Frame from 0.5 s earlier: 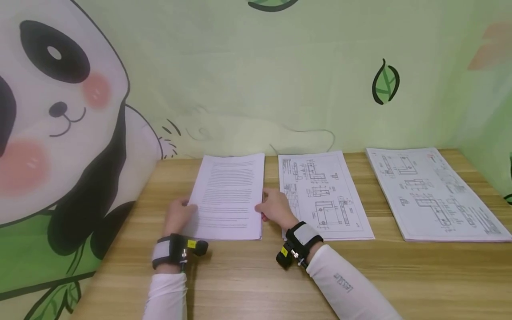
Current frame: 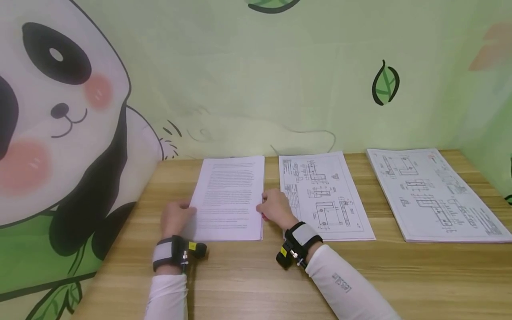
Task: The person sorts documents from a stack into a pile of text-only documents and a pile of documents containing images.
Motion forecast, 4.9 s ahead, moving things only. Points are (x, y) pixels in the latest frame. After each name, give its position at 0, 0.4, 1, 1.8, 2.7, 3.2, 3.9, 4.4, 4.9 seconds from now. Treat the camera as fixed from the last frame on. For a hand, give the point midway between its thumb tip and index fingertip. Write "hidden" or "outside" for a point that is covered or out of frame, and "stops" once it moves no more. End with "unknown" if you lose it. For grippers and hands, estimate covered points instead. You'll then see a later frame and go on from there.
technical drawing sheet: (431, 191) (431, 191) (431, 191) (431, 191) (431, 191) (429, 191) (418, 190) (405, 190) (383, 154)
left hand: (195, 202) (191, 192) (209, 178) (252, 179) (342, 192) (369, 208) (377, 208) (366, 206) (340, 185)
right hand: (256, 203) (260, 190) (316, 164) (394, 167) (430, 183) (433, 189) (430, 188) (419, 181) (402, 161)

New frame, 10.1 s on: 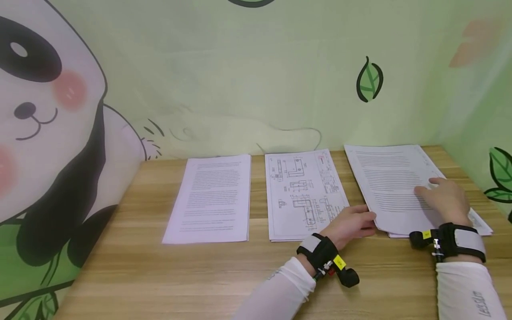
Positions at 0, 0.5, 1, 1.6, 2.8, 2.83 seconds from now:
printed text sheet: (399, 188) (398, 188) (399, 188) (386, 188) (382, 189) (381, 189)
left hand: (364, 207) (358, 201) (360, 201) (356, 202) (344, 193) (344, 193)
right hand: (407, 183) (407, 183) (406, 180) (402, 177) (391, 176) (391, 176)

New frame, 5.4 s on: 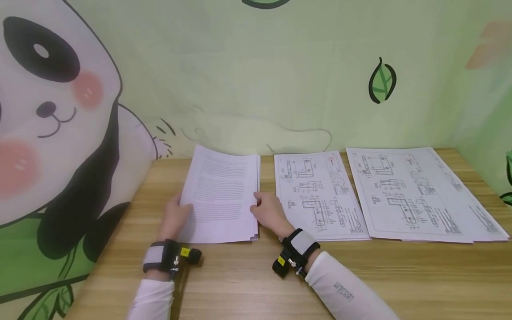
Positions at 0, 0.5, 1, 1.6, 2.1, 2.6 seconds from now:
left hand: (189, 195) (192, 194) (205, 186) (253, 182) (279, 177) (323, 188)
right hand: (251, 196) (246, 204) (261, 195) (330, 173) (380, 165) (401, 171)

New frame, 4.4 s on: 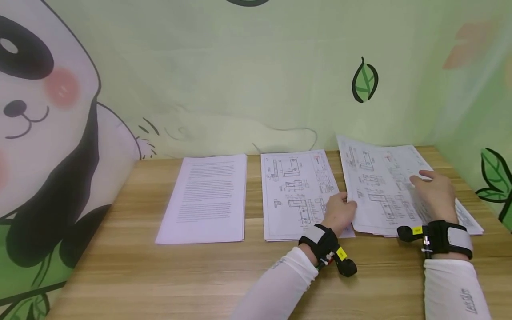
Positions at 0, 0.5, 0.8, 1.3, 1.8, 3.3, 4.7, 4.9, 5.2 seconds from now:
technical drawing sheet: (383, 187) (359, 166) (333, 163) (302, 171) (295, 186) (295, 193) stops
printed text sheet: hidden hidden (396, 189) (396, 189) (396, 189) (396, 189) (387, 190) (379, 190) (372, 187)
left hand: (344, 195) (317, 184) (302, 176) (273, 180) (263, 191) (262, 189) (345, 200) (346, 203) (332, 200)
right hand: (402, 171) (378, 164) (354, 160) (328, 163) (322, 176) (360, 165) (409, 174) (405, 175) (392, 173)

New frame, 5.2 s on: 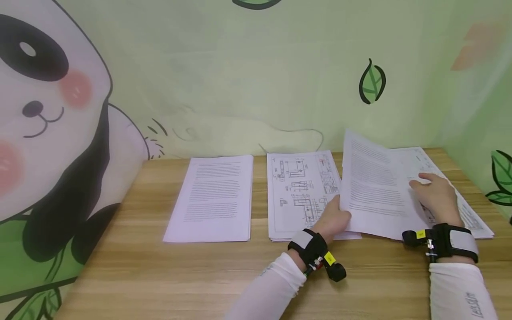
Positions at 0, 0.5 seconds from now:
printed text sheet: (379, 188) (348, 161)
left hand: (338, 201) (311, 184)

